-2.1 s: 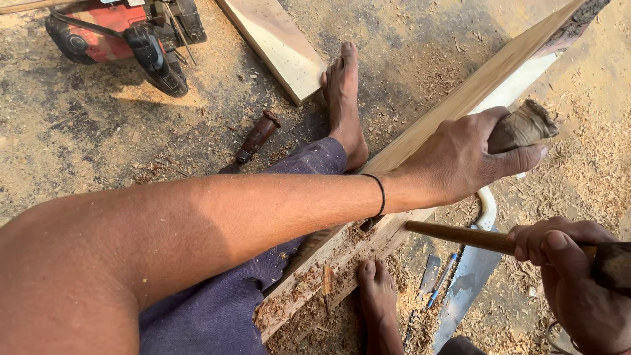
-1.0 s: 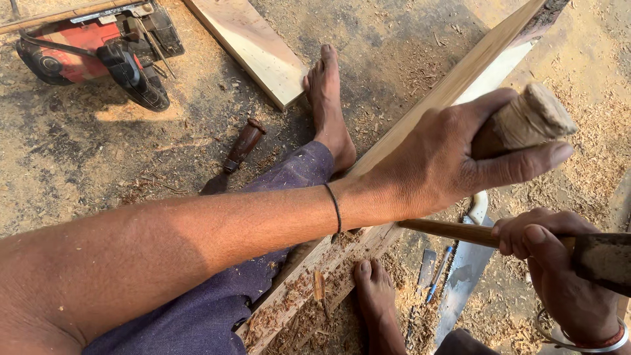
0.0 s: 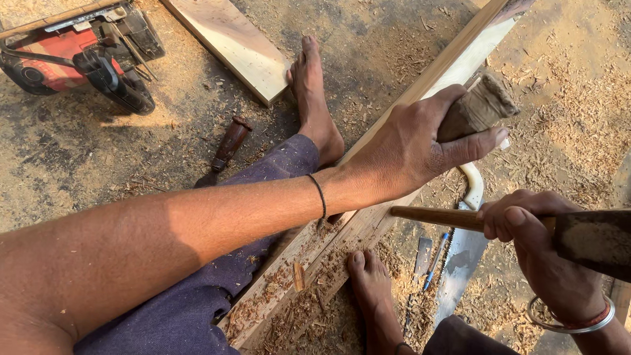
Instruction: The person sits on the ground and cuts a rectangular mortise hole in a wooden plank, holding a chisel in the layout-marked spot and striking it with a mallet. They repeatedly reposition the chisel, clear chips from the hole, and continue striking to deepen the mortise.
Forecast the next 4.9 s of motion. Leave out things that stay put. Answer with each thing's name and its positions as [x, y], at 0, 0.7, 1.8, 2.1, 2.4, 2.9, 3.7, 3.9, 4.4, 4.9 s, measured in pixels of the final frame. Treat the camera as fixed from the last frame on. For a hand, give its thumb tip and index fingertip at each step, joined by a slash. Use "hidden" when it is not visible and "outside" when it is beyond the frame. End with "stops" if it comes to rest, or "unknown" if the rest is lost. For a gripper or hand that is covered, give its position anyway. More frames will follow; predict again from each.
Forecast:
chisel with light wooden handle: [471, 112] [468, 105] [475, 84] [459, 105] [452, 33] [337, 103] [322, 118] [316, 105] [399, 120] outside
adze hammer with wooden handle: [508, 224] [508, 222] [509, 222] [507, 223] [511, 225] [527, 236] [442, 265] [432, 261] [444, 276] [444, 276]
left hand: [502, 152]/[462, 118] [501, 140]/[456, 129] [508, 118]/[467, 111] [486, 136]/[443, 129] [491, 40]/[469, 77] [360, 82]/[315, 47] [333, 120]/[330, 93] [329, 106]/[324, 70] [429, 112]/[401, 42] outside
right hand: [514, 212]/[504, 226] [514, 211]/[502, 221] [512, 212]/[501, 221] [514, 213]/[502, 218] [513, 213]/[505, 226] [508, 210]/[510, 238] [419, 246]/[430, 258] [415, 255]/[432, 258] [505, 199]/[462, 192] outside/[598, 216]

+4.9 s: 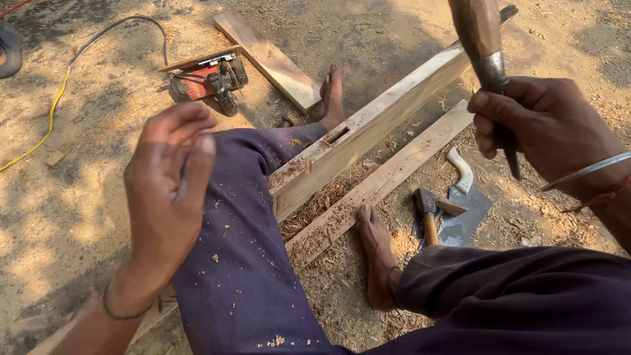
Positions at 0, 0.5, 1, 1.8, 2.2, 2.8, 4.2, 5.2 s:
chisel with light wooden handle: [491, 74] [509, 55] [520, 93] [343, 156] [321, 130] [323, 156] [433, 110] [476, 206]
wide chisel with dark brown handle: [279, 138] [279, 138] [279, 138] [274, 152] [211, 105] [212, 134] [337, 129] [455, 219]
wide wooden plank with mortise: [325, 158] [325, 158] [325, 158] [325, 158] [318, 156] [281, 159] [274, 151] [274, 151]
left hand: [214, 149]/[204, 116] [219, 237]/[220, 219] [264, 169]/[261, 161] [269, 165]/[265, 155] [220, 127]/[213, 125] [225, 152]/[217, 155] [338, 149]/[333, 128] [337, 251]/[323, 215]
right hand: [477, 96]/[467, 111] [500, 73]/[488, 85] [495, 118]/[491, 122] [357, 164]/[352, 149] [338, 143]/[331, 127] [334, 158]/[331, 154] [408, 117]/[407, 120] [450, 211]/[448, 222]

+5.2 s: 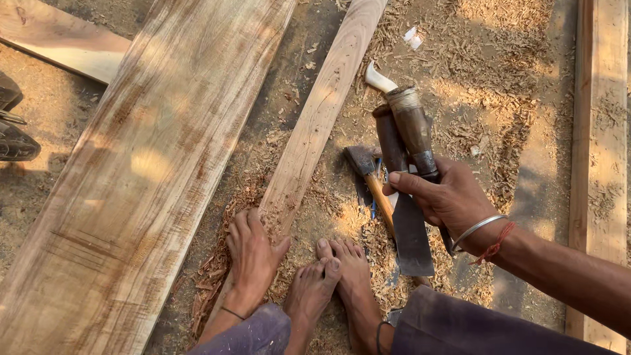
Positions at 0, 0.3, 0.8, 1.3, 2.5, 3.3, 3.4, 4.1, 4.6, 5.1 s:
chisel with light wooden handle: [422, 158] [430, 149] [423, 144] [431, 134] [536, 277] [566, 322] [596, 323] [581, 257] [537, 80] [356, 118]
wide chisel with dark brown handle: [402, 187] [407, 182] [400, 175] [405, 168] [498, 308] [512, 338] [536, 335] outside [474, 203] [271, 123]
narrow wooden beam: [296, 168] [280, 169] [314, 164] [299, 154] [359, 147] stops
left hand: [288, 241]/[253, 211] [273, 226]/[243, 203] [295, 235]/[272, 215] [255, 227]/[242, 218] unknown
right hand: [394, 178]/[395, 186] [400, 169]/[400, 179] [395, 160]/[396, 168] [400, 152]/[401, 156] [508, 288]/[508, 286] [535, 335]/[539, 322] [558, 335]/[563, 317] outside [456, 168]/[447, 141] [332, 136]/[333, 127]

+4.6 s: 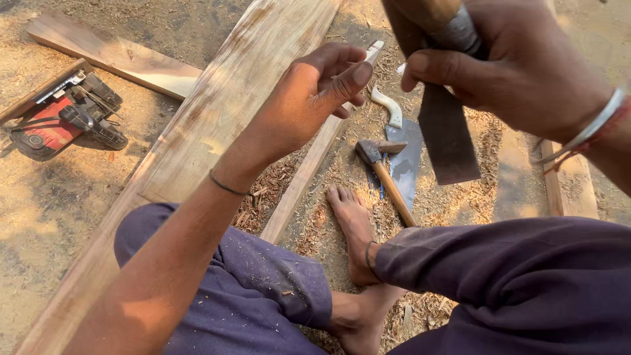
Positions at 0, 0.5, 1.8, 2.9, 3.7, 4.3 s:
chisel with light wooden handle: [449, 25] [366, 107] [399, 168] [409, 165] [397, 144] [335, 102]
wide chisel with dark brown handle: [436, 99] [302, 119] [308, 128] stops
narrow wooden beam: [308, 168] [308, 168] [321, 140] [316, 137] [314, 146] [319, 157]
left hand: [361, 78]/[362, 63] [296, 85]/[307, 95] [302, 185]/[291, 163] [315, 150]/[305, 133] [314, 172]/[300, 151] [351, 89]/[347, 93]
right hand: [421, 71]/[418, 70] [349, 118]/[348, 117] [391, 176]/[388, 179] [400, 171]/[399, 175] [396, 155]/[388, 166] [345, 146]/[347, 138]

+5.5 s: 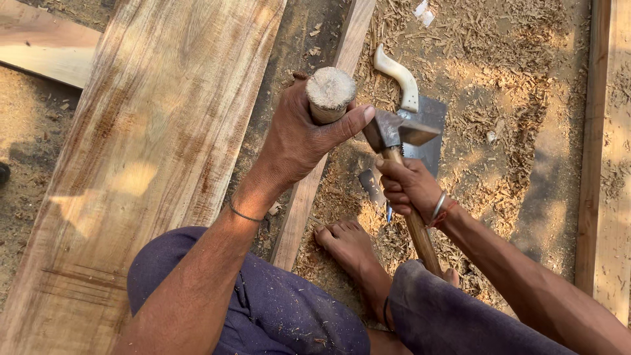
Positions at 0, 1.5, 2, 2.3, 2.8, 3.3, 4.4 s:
chisel with light wooden handle: [330, 99] [353, 109] [324, 109] [327, 113] [325, 110] [310, 114] [298, 116]
adze hammer with wooden handle: [399, 177] [537, 165] [504, 177] [516, 170] [523, 165] [479, 139] [383, 207]
left hand: [371, 116]/[355, 118] [386, 129]/[375, 122] [369, 124]/[348, 128] [372, 127]/[351, 132] [370, 124]/[348, 122] [356, 126]/[337, 139] [346, 123]/[330, 128]
right hand: [328, 230]/[327, 221] [332, 232]/[325, 227] [327, 234]/[320, 227] [328, 234]/[317, 227] [326, 236]/[317, 228] [318, 235]/[309, 228] [404, 219]/[431, 187]

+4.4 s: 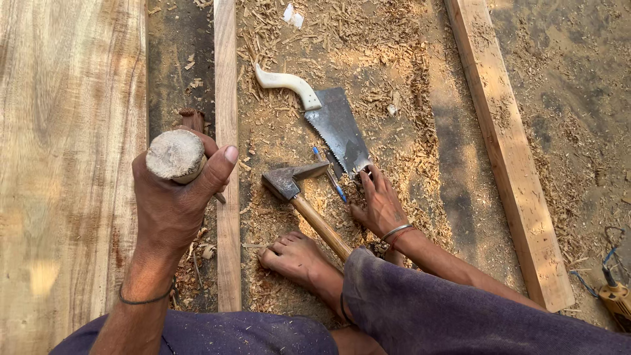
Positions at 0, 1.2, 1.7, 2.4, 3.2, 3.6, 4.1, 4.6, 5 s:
chisel with light wooden handle: [180, 160] [223, 156] [215, 157] [209, 159] [194, 155] [200, 144] [219, 143] stops
adze hammer with wooden handle: [311, 215] [311, 215] [311, 215] [311, 215] [308, 207] [348, 152] [339, 186] [302, 196] [299, 217]
hand saw with white handle: [335, 126] [357, 113] [379, 107] [357, 15] [362, 34] stops
metal try square: hidden [411, 222] [411, 187] [399, 86] [340, 80] stops
left hand: [233, 151]/[222, 160] [267, 152]/[252, 162] [264, 151]/[247, 163] [259, 155]/[246, 165] [246, 148]/[235, 163] [246, 140]/[239, 157] [263, 144]/[249, 160] [262, 145]/[244, 150] [262, 144]/[246, 160]
right hand: [352, 207]/[364, 169] [270, 256]/[272, 254] [278, 257]/[269, 255] [280, 258]/[264, 256] [297, 200]/[296, 214] [282, 251]/[275, 248] [303, 198]/[309, 195] [289, 187]/[314, 195] [300, 212]/[320, 206]

